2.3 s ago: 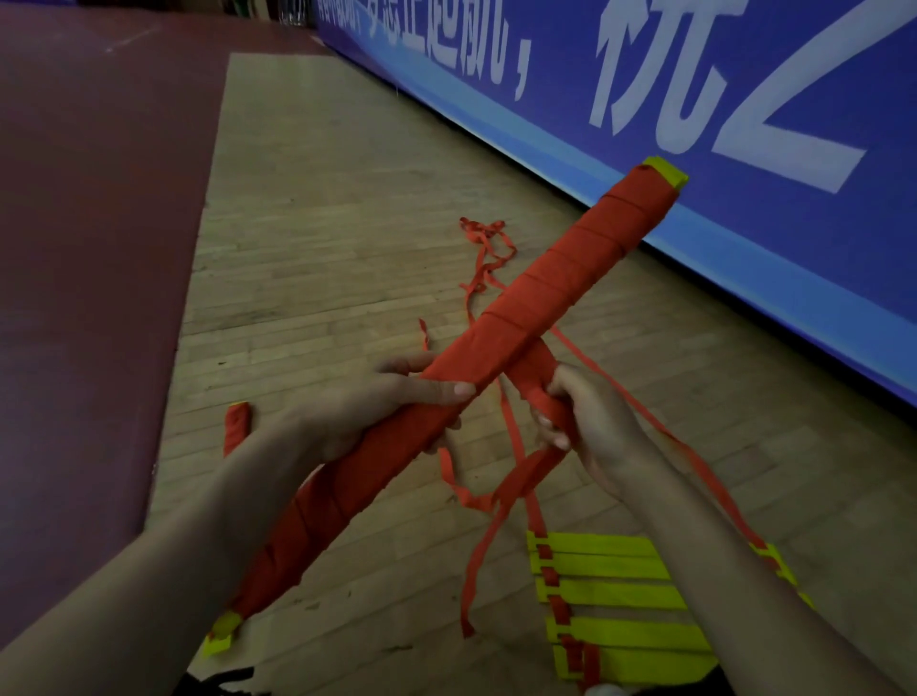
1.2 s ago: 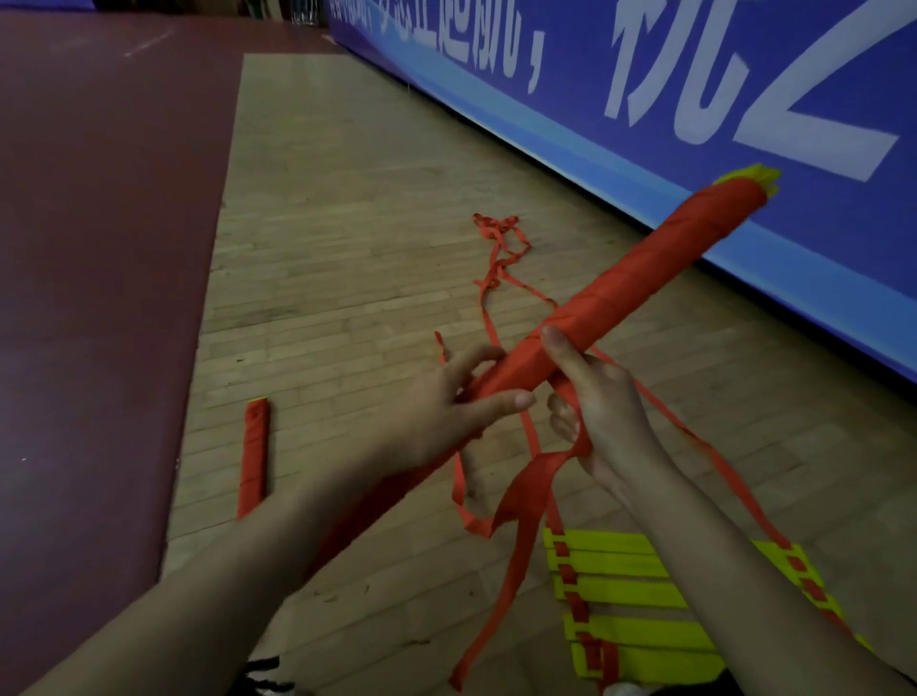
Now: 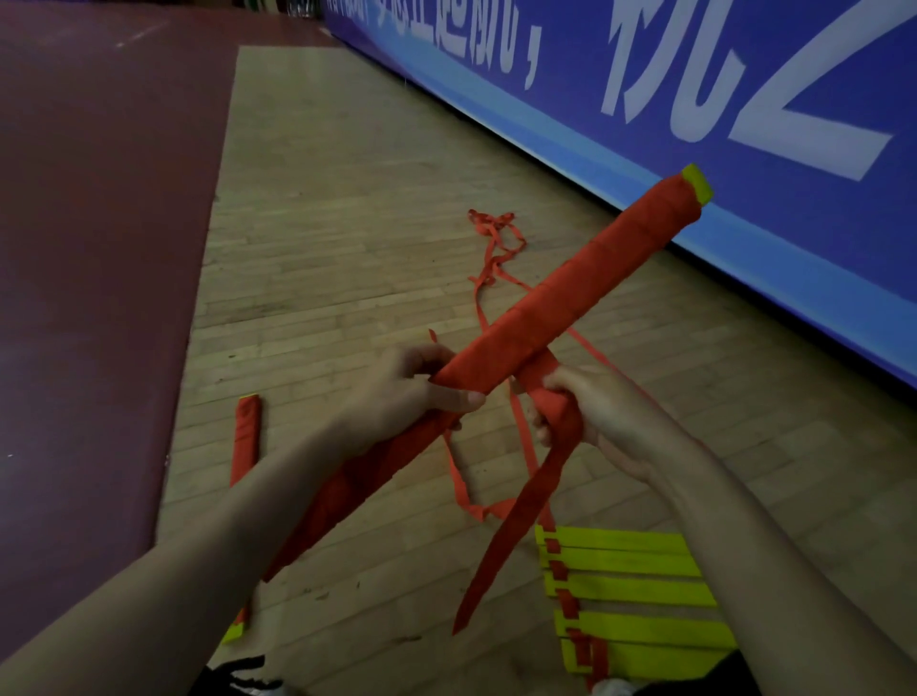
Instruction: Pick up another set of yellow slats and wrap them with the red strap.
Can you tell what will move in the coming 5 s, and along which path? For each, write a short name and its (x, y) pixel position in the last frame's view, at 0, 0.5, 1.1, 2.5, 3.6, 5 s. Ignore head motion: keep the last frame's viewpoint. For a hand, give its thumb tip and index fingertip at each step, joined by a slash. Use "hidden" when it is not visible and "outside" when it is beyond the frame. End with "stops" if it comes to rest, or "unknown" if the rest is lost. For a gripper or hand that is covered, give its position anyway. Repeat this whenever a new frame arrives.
bundle of yellow slats wrapped in red: (490, 362) (507, 367) (526, 352) (497, 326) (522, 353) (547, 356)
red strap: (565, 431) (557, 446) (533, 437) (584, 433) (558, 449) (557, 449)
left hand: (482, 397)/(474, 377) (494, 402)/(480, 352) (479, 383)/(473, 415) (468, 380)/(471, 379) (499, 373)/(502, 418) (497, 418)/(491, 420)
right hand: (540, 379)/(514, 392) (534, 347)/(516, 396) (534, 328)/(520, 365) (552, 352)/(526, 371) (533, 332)/(538, 372) (546, 390)/(535, 407)

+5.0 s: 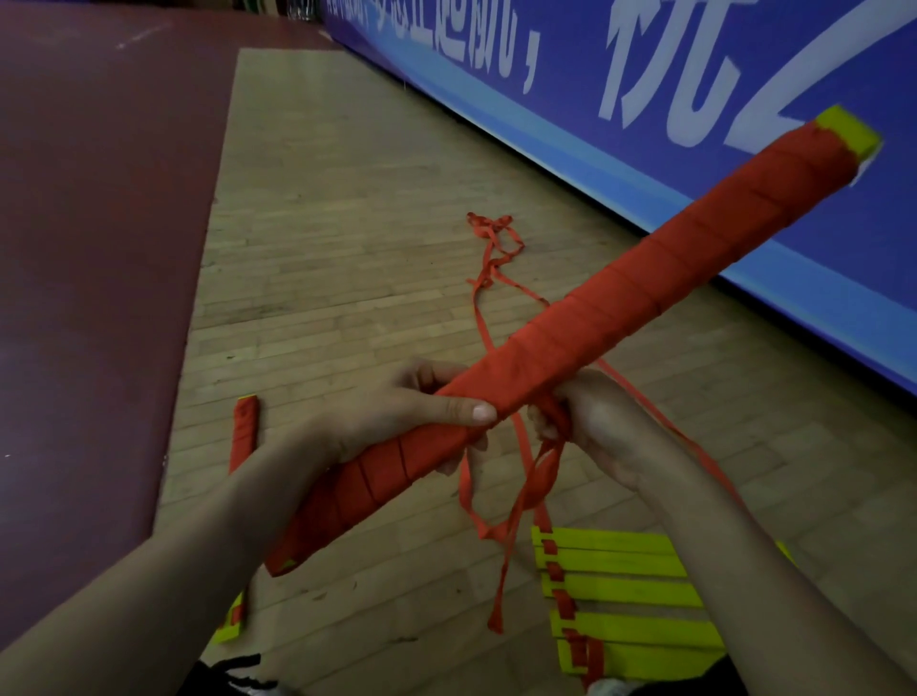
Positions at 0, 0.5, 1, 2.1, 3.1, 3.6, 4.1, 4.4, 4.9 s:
bundle of yellow slats wrapped in red: (542, 356) (495, 334) (499, 355) (530, 350) (532, 346) (540, 332) (477, 319) (499, 322) (547, 336)
red strap: (552, 448) (575, 453) (543, 440) (531, 432) (464, 455) (514, 434) (512, 434) (521, 454) (555, 456)
left hand: (492, 417)/(487, 419) (464, 386)/(466, 387) (484, 392)/(466, 385) (501, 417)/(505, 372) (458, 413)/(485, 362) (451, 411)/(482, 375) (450, 379)/(439, 335) (475, 389)/(454, 340) (501, 409)/(491, 335)
right hand: (541, 390)/(530, 406) (530, 347)/(515, 388) (521, 373)/(502, 389) (516, 375)/(499, 385) (482, 416)/(461, 352) (494, 372)/(470, 369) (481, 360)/(470, 391) (479, 327)/(490, 391) (516, 333)/(528, 372)

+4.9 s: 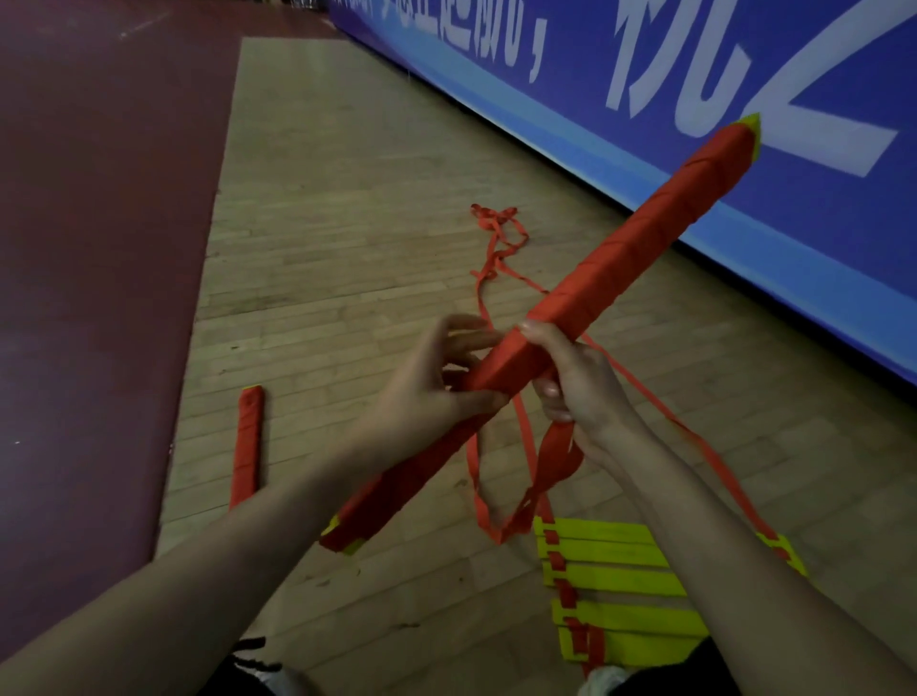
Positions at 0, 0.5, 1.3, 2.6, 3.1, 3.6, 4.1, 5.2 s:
bundle of yellow slats wrapped in red: (552, 324) (553, 318) (544, 302) (564, 329) (542, 326) (539, 297) (527, 307) (531, 319)
red strap: (559, 445) (557, 423) (568, 430) (560, 444) (556, 443) (548, 405) (575, 438) (558, 434)
left hand: (505, 398)/(495, 323) (497, 381)/(505, 410) (496, 378)/(500, 374) (512, 391)/(507, 350) (483, 438)/(480, 424) (475, 421)/(475, 399) (481, 403)/(489, 365) (471, 400)/(482, 402)
right hand: (521, 322)/(532, 361) (551, 308)/(526, 347) (529, 348)/(533, 367) (520, 326)/(539, 365) (521, 346)/(517, 365) (525, 366)/(516, 371) (511, 349)/(519, 379) (513, 340)/(512, 366)

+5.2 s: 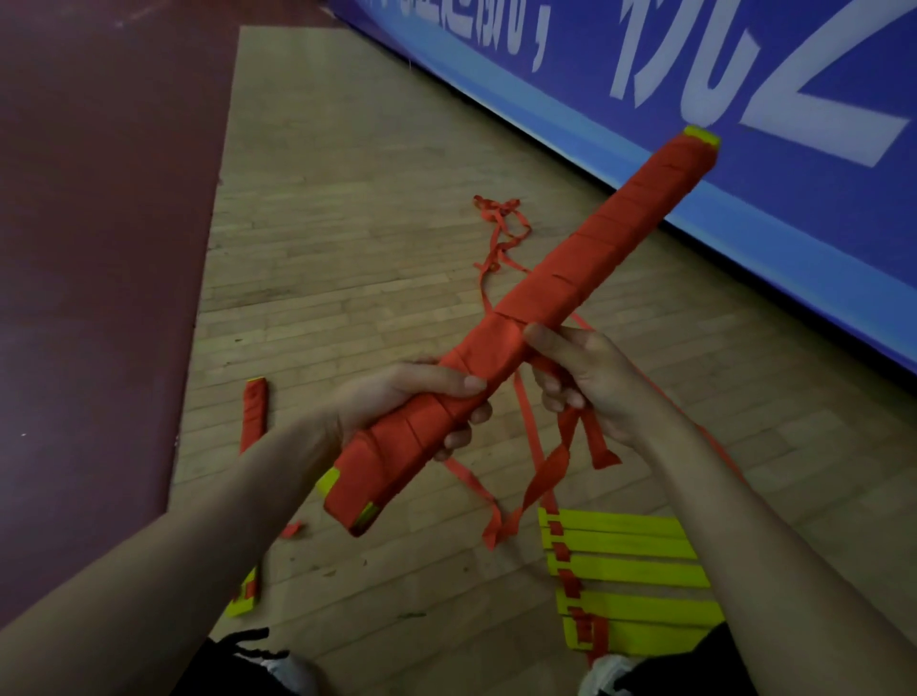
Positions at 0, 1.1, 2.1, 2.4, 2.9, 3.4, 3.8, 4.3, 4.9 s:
bundle of yellow slats wrapped in red: (542, 309) (594, 304) (569, 294) (593, 290) (626, 279) (591, 296) (609, 287) (640, 273) (616, 261)
red strap: (569, 423) (547, 454) (554, 455) (541, 459) (537, 451) (552, 459) (549, 463) (551, 456) (567, 456)
left hand: (482, 390)/(492, 392) (517, 384)/(503, 323) (492, 395)/(482, 370) (506, 398)/(484, 354) (502, 361)/(493, 404) (503, 402)/(495, 399) (518, 410)/(472, 369) (516, 378)/(518, 372) (520, 408)/(498, 377)
right hand: (524, 329)/(522, 356) (514, 319)/(521, 367) (534, 355)/(519, 376) (534, 331)/(523, 368) (523, 329)/(523, 357) (527, 350)/(526, 379) (522, 318)/(524, 372) (538, 334)/(545, 352) (533, 350)/(534, 365)

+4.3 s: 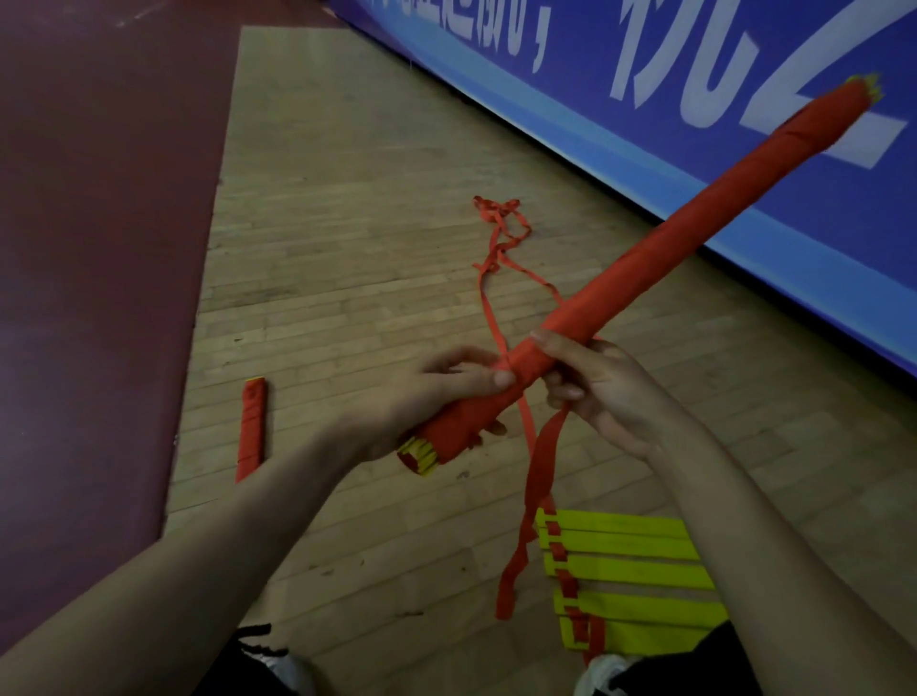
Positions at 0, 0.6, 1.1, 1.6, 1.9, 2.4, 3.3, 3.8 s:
bundle of yellow slats wrapped in red: (633, 276) (610, 263) (625, 270) (639, 248) (629, 230) (622, 246) (576, 265) (594, 275)
red strap: (545, 456) (561, 456) (549, 458) (565, 442) (569, 432) (543, 450) (546, 449) (529, 481)
left hand: (510, 379)/(512, 373) (515, 409)/(493, 378) (509, 397)/(473, 355) (525, 375)/(511, 401) (499, 353)/(497, 395) (512, 367)/(490, 373) (491, 328)/(516, 392) (516, 395)/(481, 375)
right hand: (532, 336)/(540, 353) (527, 351)/(529, 366) (516, 327)/(525, 378) (534, 318)/(542, 341) (549, 332)/(531, 339) (528, 342)/(525, 364) (525, 322)/(518, 358) (511, 323)/(527, 381)

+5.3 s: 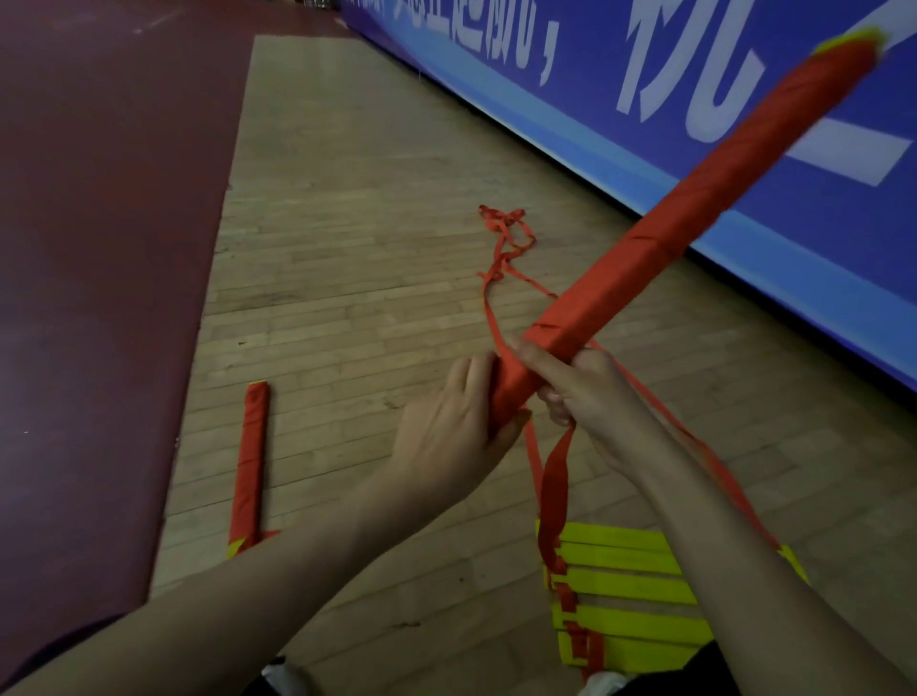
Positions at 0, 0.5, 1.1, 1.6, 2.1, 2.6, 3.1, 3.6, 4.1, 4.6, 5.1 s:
bundle of yellow slats wrapped in red: (645, 251) (645, 256) (623, 241) (623, 226) (679, 251) (637, 221) (704, 247) (713, 230) (608, 244) (655, 197) (740, 243)
red strap: (555, 476) (547, 464) (561, 474) (563, 478) (543, 479) (565, 476) (562, 468) (588, 478) (581, 470) (581, 469) (575, 455)
left hand: (523, 410)/(497, 353) (491, 354)/(538, 435) (505, 333)/(520, 413) (521, 375)/(503, 398) (520, 386)/(519, 391) (522, 408)/(513, 389) (527, 405)/(503, 356) (525, 400)/(534, 416) (543, 399)/(531, 393) (551, 395)/(525, 374) (549, 369)/(534, 347)
right hand: (512, 334)/(535, 377) (525, 357)/(552, 387) (536, 332)/(528, 377) (523, 326)/(528, 395) (519, 353)/(541, 387) (526, 352)/(524, 380) (514, 346)/(539, 383) (534, 376)/(545, 388) (542, 349)/(534, 372) (543, 318)/(549, 375) (545, 332)/(555, 365)

